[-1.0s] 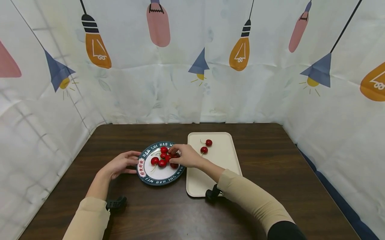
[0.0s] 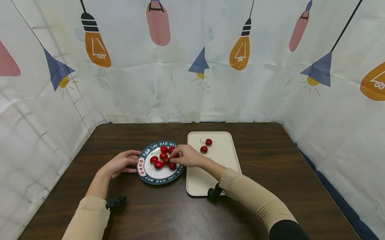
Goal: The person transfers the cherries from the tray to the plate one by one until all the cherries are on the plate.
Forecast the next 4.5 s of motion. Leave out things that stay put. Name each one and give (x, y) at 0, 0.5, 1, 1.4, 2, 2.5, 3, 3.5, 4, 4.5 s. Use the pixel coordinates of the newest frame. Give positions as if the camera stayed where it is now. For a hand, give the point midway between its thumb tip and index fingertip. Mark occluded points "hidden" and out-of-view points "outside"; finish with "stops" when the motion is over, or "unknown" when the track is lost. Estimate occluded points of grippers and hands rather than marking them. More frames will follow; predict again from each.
red cherry: (209, 142) (209, 142) (209, 142) (209, 142) (209, 142) (209, 142) (208, 142) (209, 141) (205, 140) (197, 142)
right hand: (164, 161) (171, 156) (183, 152) (191, 148) (201, 141) (203, 141) (202, 143) (202, 142) (199, 141) (190, 143)

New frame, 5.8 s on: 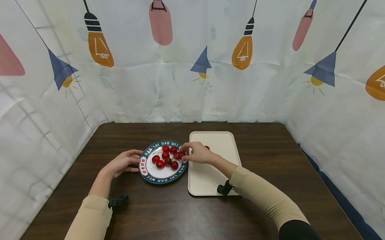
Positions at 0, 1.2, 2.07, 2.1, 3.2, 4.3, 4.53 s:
right hand: (174, 157) (177, 155) (192, 150) (193, 150) (201, 149) (198, 151) (197, 150)

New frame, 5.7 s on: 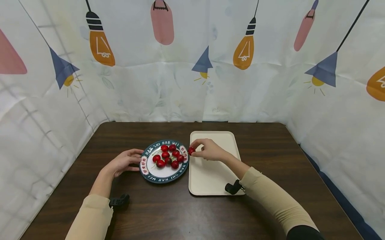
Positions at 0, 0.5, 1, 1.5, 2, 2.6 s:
red cherry: (191, 151) (185, 156) (176, 161) (169, 162) (166, 170) (166, 170)
right hand: (184, 153) (178, 159) (169, 163) (162, 166) (162, 165) (174, 159)

